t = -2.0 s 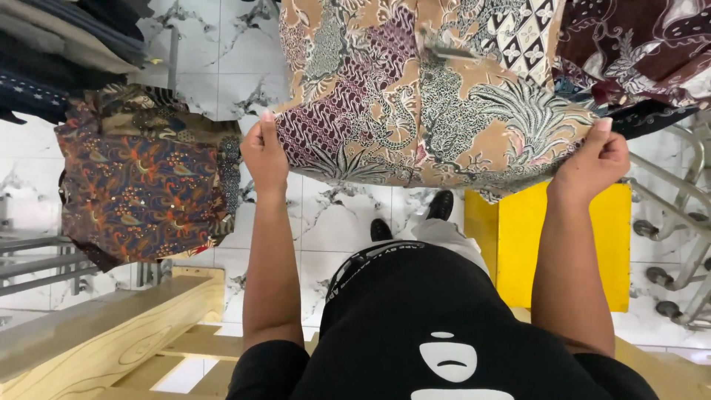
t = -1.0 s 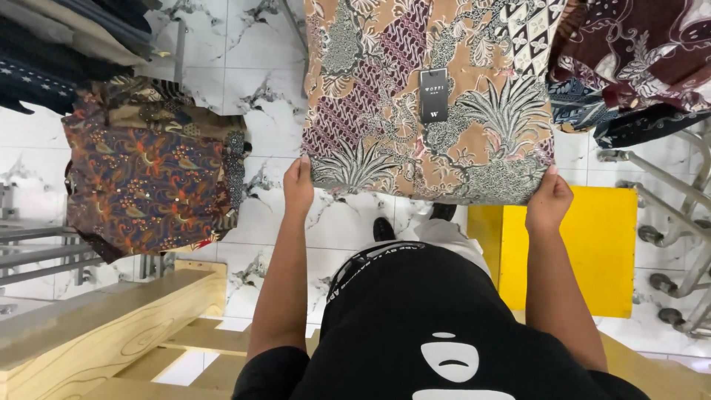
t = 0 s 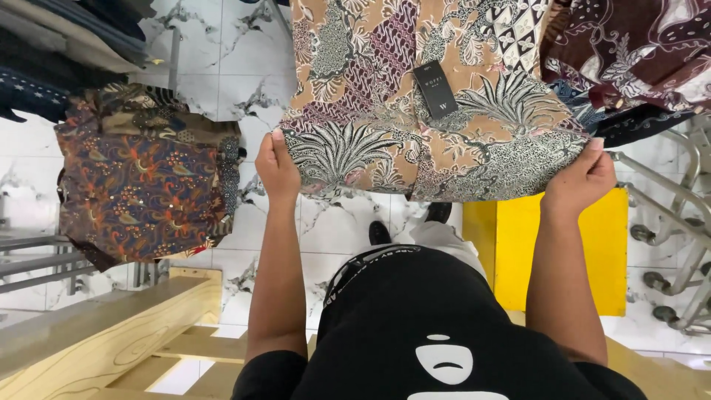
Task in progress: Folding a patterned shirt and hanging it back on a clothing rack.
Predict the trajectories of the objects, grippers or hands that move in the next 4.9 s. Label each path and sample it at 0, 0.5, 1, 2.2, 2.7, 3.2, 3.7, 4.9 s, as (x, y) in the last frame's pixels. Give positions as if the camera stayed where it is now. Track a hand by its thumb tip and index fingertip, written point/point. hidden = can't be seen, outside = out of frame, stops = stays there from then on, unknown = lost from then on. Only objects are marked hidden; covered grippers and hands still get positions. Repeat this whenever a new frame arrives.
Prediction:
tan patterned batik shirt: (424, 100) (432, 109) (424, 111) (422, 106) (429, 108) (428, 105) (419, 124) (420, 119)
left hand: (277, 133)/(283, 157) (295, 150)/(301, 170) (323, 194)/(318, 208) (289, 143)/(298, 164) (284, 141)/(296, 162) (292, 150)/(297, 173) (335, 230)/(316, 223) (296, 157)/(306, 164)
right hand: (599, 141)/(584, 171) (576, 149)/(569, 180) (485, 202)/(494, 210) (575, 153)/(566, 179) (589, 147)/(577, 171) (579, 152)/(569, 177) (479, 241)/(486, 244) (549, 166)/(544, 183)

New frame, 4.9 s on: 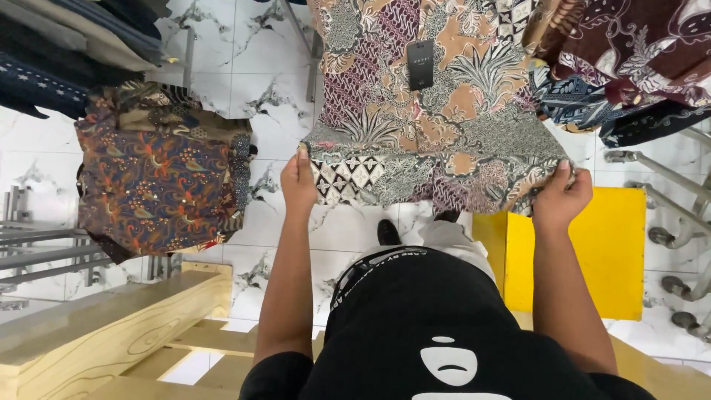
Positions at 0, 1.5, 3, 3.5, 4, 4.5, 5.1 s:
tan patterned batik shirt: (428, 111) (425, 19) outside outside outside outside outside
left hand: (303, 150)/(313, 157) (329, 62)/(326, 57) outside outside outside outside outside
right hand: (562, 161)/(557, 178) (499, 111)/(506, 110) outside outside outside outside outside

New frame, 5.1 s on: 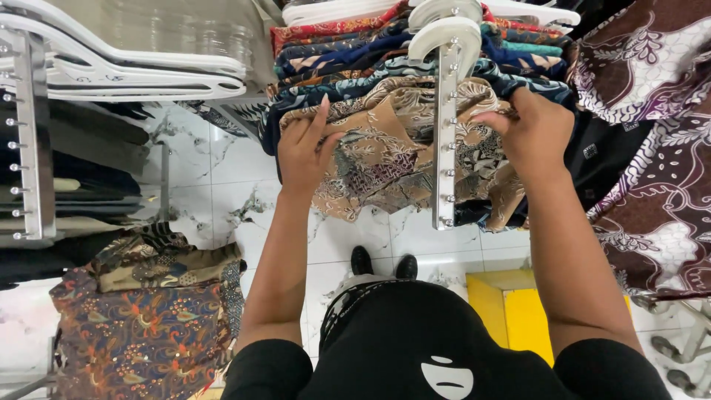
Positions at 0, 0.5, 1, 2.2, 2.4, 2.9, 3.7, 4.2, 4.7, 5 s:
tan patterned batik shirt: (405, 161) (403, 158) (403, 158) (396, 153) (393, 149) (407, 139) (403, 149) (408, 157) (406, 165) (410, 164)
left hand: (341, 128)/(329, 100) (309, 145)/(269, 109) (268, 183)/(240, 153) (359, 117)/(349, 72) (398, 78)/(393, 33) (420, 53)/(413, 50) (424, 50)/(425, 31) (434, 42)/(439, 14) (420, 75)/(425, 61) (396, 107)/(385, 58)
right hand: (474, 118)/(516, 121) (504, 135)/(552, 139) (528, 149)/(561, 157) (488, 125)/(519, 64) (492, 93)/(503, 53) (466, 54)/(482, 46) (466, 44)/(487, 28) (464, 61)/(494, 29) (466, 83)/(478, 62) (464, 117)/(502, 71)

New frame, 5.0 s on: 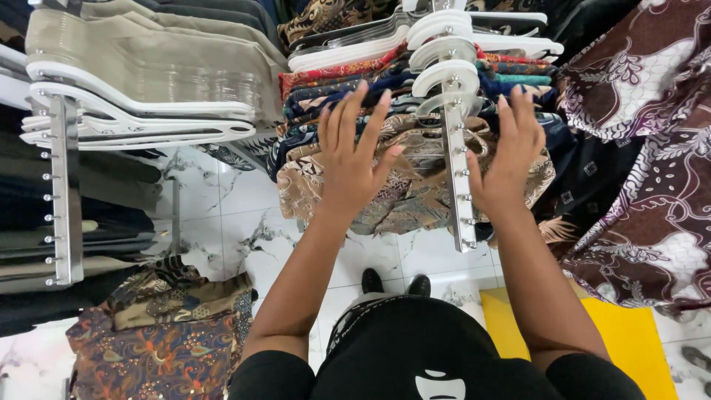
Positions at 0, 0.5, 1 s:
left hand: (400, 141)/(387, 99) (398, 140)/(365, 66) (390, 92)/(375, 40)
right hand: (465, 146)/(497, 103) (525, 75)/(526, 70) (492, 40)/(499, 33)

